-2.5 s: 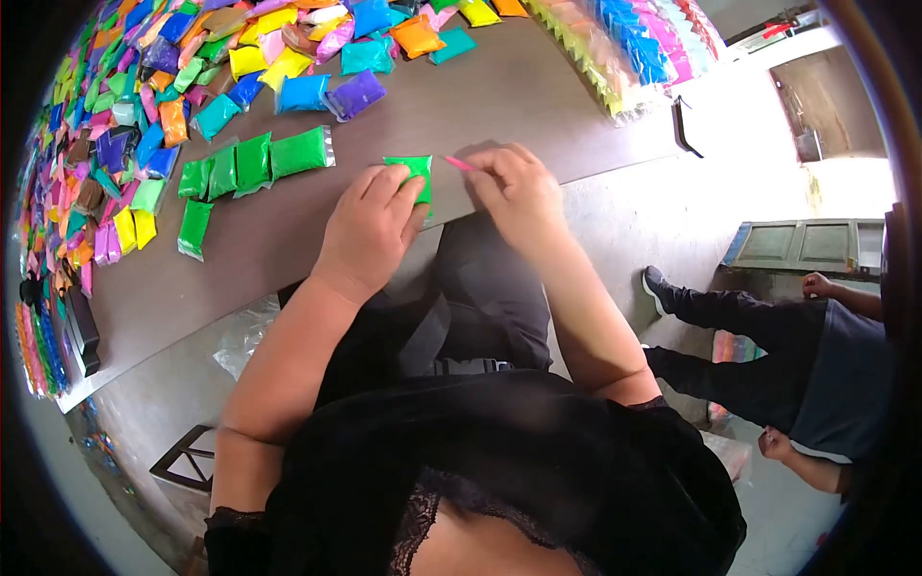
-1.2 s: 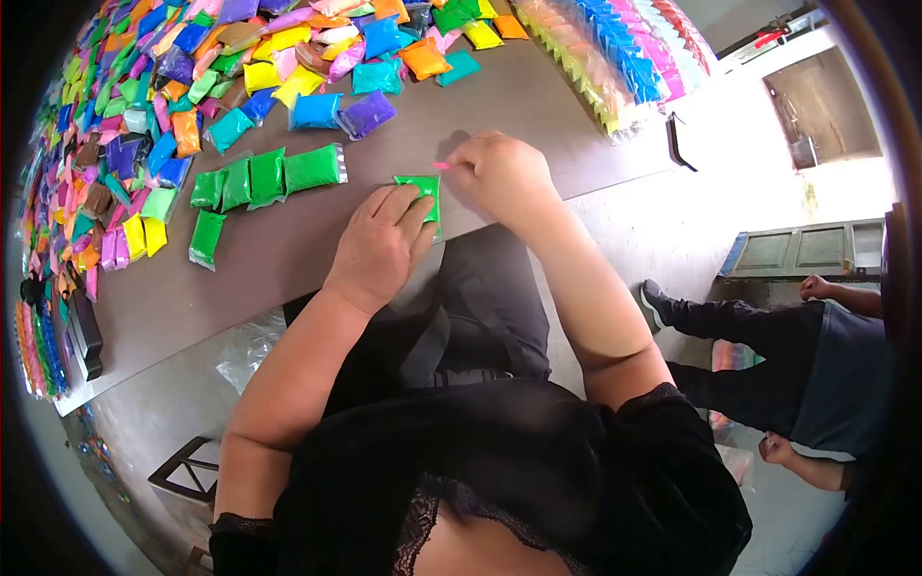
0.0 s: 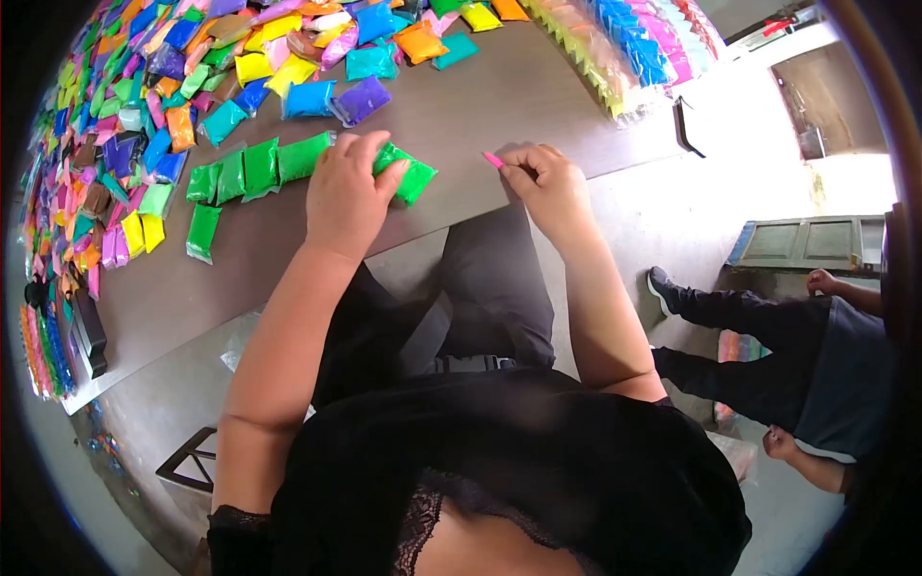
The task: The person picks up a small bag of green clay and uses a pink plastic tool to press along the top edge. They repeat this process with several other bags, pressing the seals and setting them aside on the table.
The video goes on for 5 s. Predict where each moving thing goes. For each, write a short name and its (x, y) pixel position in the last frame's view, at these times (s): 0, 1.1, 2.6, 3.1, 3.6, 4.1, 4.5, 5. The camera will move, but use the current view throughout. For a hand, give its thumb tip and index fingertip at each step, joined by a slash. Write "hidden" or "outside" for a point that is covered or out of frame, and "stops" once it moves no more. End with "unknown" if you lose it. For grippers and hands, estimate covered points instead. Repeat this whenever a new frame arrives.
small bag of green clay: (405, 173) (405, 182) (398, 182) (400, 182) (397, 183) (393, 182) (393, 182) (386, 185)
pink plastic tool: (496, 160) (428, 170) (440, 159) (434, 166) (424, 172) (401, 169) (409, 155) (392, 171)
left hand: (398, 165)/(383, 134) (411, 212)/(415, 185) (422, 231)/(422, 195) (425, 240)/(420, 196) stops
right hand: (507, 171)/(506, 165) (440, 173)/(445, 173) (450, 168)/(457, 172) (446, 174)/(452, 177) (441, 171)/(445, 173) (421, 159)/(424, 158) (418, 151)/(424, 153) (410, 162)/(416, 163)

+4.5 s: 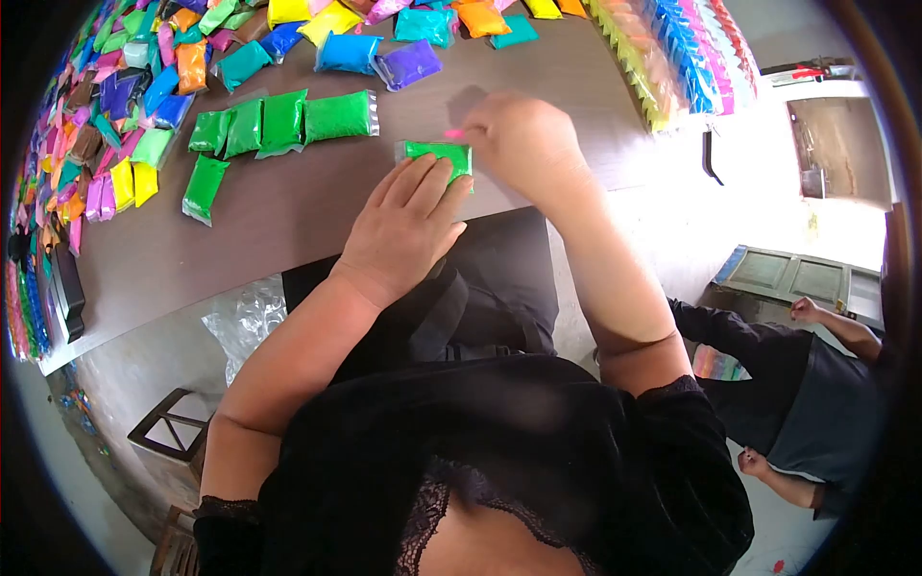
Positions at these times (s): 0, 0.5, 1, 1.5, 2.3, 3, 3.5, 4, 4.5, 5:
small bag of green clay: (436, 160) (427, 162) (439, 157) (441, 161) (442, 162) (443, 163) (442, 189) (483, 207) (479, 222) (490, 231)
pink plastic tool: (457, 134) (437, 148) (490, 135) (473, 163) (476, 159) (481, 161) (502, 138) (540, 169) (531, 177) (547, 181)
left hand: (454, 230)/(469, 182) (455, 230)/(470, 184) (455, 228)/(462, 183) (442, 220)/(464, 170) (441, 223)/(462, 173) (443, 224)/(463, 184) (444, 231)/(463, 191) (468, 172)/(493, 171) (498, 239)/(502, 204) (508, 233)/(507, 201)
right hand: (469, 132)/(473, 134) (461, 143)/(465, 143) (505, 139)/(507, 139) (488, 173)/(491, 173) (489, 166)/(491, 169) (496, 170)/(500, 168) (511, 146)/(513, 146) (521, 197)/(508, 179) (516, 201)/(504, 204) (523, 202)/(514, 206)

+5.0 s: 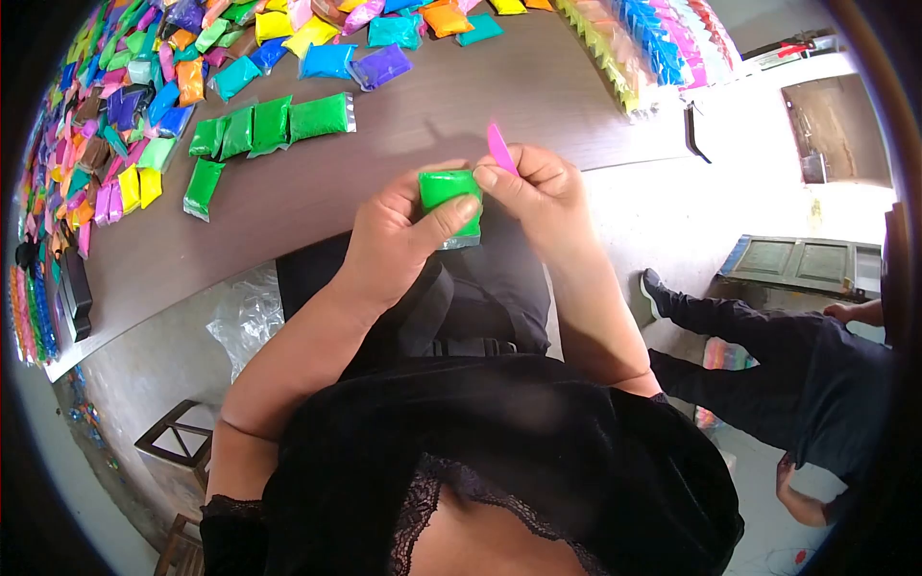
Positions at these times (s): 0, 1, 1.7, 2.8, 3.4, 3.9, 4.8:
small bag of green clay: (451, 202) (461, 212) (471, 253) (416, 183) (438, 151) (434, 138) (432, 139)
pink plastic tool: (500, 150) (533, 175) (494, 211) (558, 139) (580, 168) (551, 169) (454, 132)
left hand: (466, 201)/(467, 175) (447, 180)/(479, 179) (490, 268)/(500, 252) (440, 195)/(437, 179) (438, 161)/(455, 129) (433, 171)/(443, 145) (430, 166)/(440, 149)
right hand: (478, 171)/(472, 177) (503, 194)/(499, 200) (517, 218)/(516, 211) (570, 158)/(566, 146) (586, 175)/(583, 190) (569, 175)/(563, 172) (465, 136)/(469, 142)

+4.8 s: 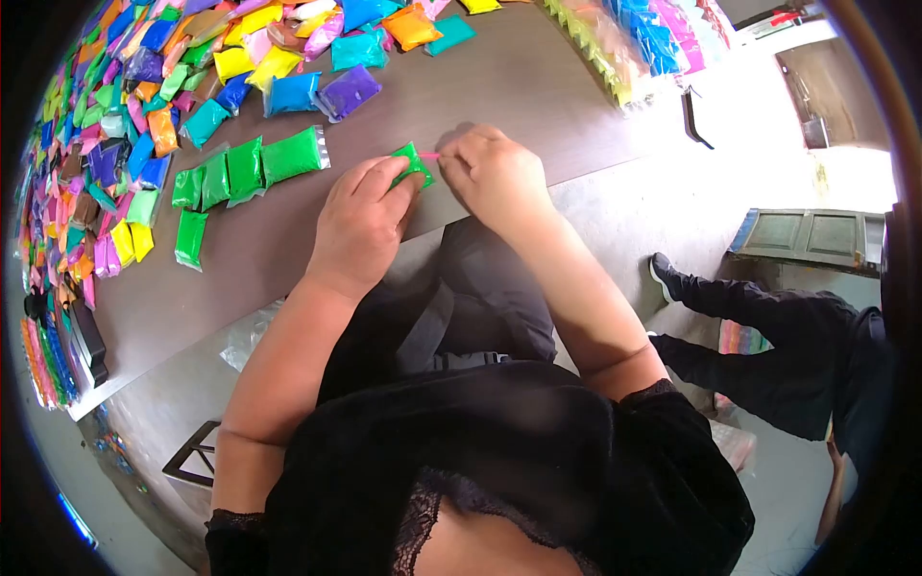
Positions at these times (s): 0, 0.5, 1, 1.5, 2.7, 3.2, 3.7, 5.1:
small bag of green clay: (408, 167) (386, 174) (389, 174) (397, 153) (384, 191) (390, 188) (391, 190) hidden
pink plastic tool: (431, 156) (403, 156) (402, 147) (465, 130) (427, 194) (404, 178) (401, 167) (399, 180)
left hand: (409, 196)/(417, 178) (412, 221)/(411, 190) (412, 221)/(413, 187) (396, 178)/(395, 146) (386, 194)/(377, 163) (401, 224)/(403, 194) (397, 222)/(401, 194) unknown
right hand: (443, 159)/(448, 163) (418, 159)/(422, 162) (415, 149)/(421, 154) (458, 141)/(460, 129) (424, 207)/(436, 201) (419, 178)/(424, 176) (417, 168)/(422, 166) (416, 176)/(420, 171)

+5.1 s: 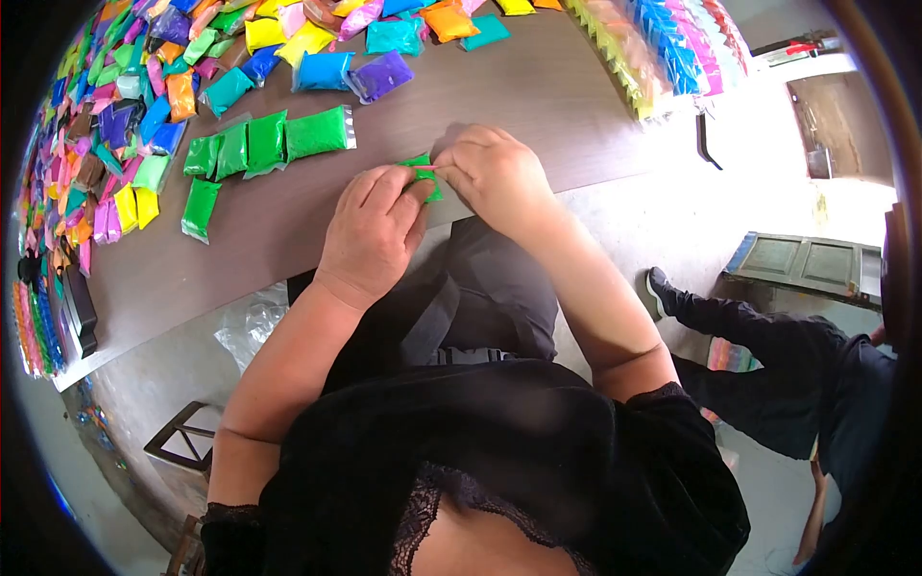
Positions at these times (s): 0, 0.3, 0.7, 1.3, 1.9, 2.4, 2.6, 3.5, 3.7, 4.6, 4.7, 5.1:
small bag of green clay: hidden (409, 178) (401, 179) (396, 185) (397, 182) (400, 185) (415, 190) (421, 216) (437, 216) (446, 238) (431, 221) (442, 236)
pink plastic tool: (426, 168) (426, 163) (427, 144) (402, 169) (405, 153) (440, 122) (471, 126) (465, 182) (490, 182) (476, 179) (496, 159) (505, 189)
right hand: (444, 166)/(448, 162) (442, 163)/(446, 159) (437, 155)/(444, 153) (423, 157)/(423, 156) (421, 158)/(424, 152) (443, 138)/(453, 131) (444, 136)/(452, 134) (440, 221)/(433, 210) (457, 209)/(442, 204) (441, 219)/(441, 207) (461, 190)/(449, 184) (460, 216)/(454, 215)

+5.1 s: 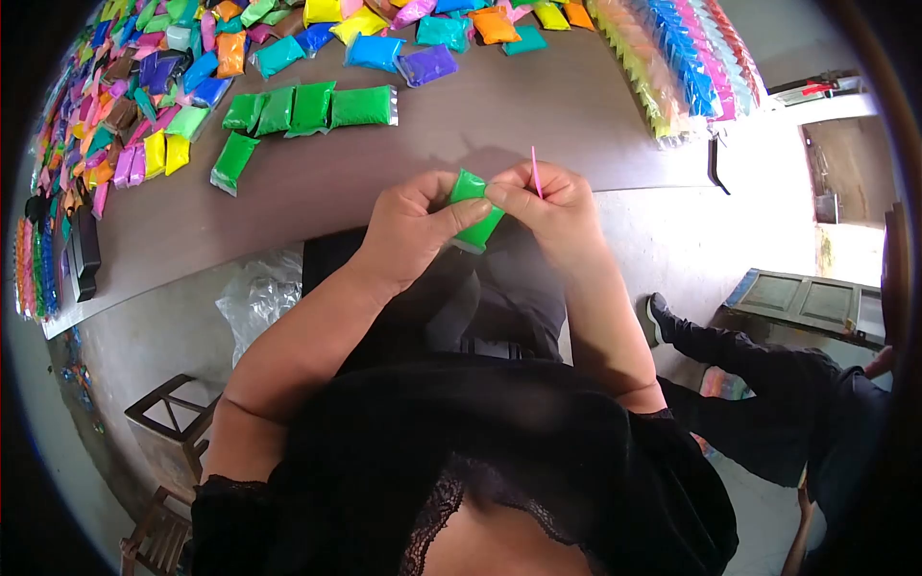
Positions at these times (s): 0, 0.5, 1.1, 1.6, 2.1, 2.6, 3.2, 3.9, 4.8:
small bag of green clay: (474, 210) (472, 202) (486, 211) (484, 202) (451, 173) (450, 171) (451, 171) (447, 174) (457, 153)
pink plastic tool: (536, 173) (526, 178) (558, 181) (575, 188) (513, 188) (493, 178) (484, 183) (488, 169) (495, 149)
left hand: (479, 209)/(481, 198) (465, 184)/(473, 171) (491, 216)/(491, 201) (484, 218)/(488, 197) (450, 216)/(465, 176) (448, 208)/(473, 188) (451, 208)/(471, 188) (450, 208)/(468, 188) (441, 140)/(454, 135)
right hand: (493, 193)/(487, 192) (488, 191)/(486, 190) (504, 197)/(503, 194) (519, 194)/(513, 191) (524, 194)/(523, 194) (506, 192)/(509, 194) (498, 188)/(509, 192) (505, 189)/(510, 183) (507, 157)/(509, 160)

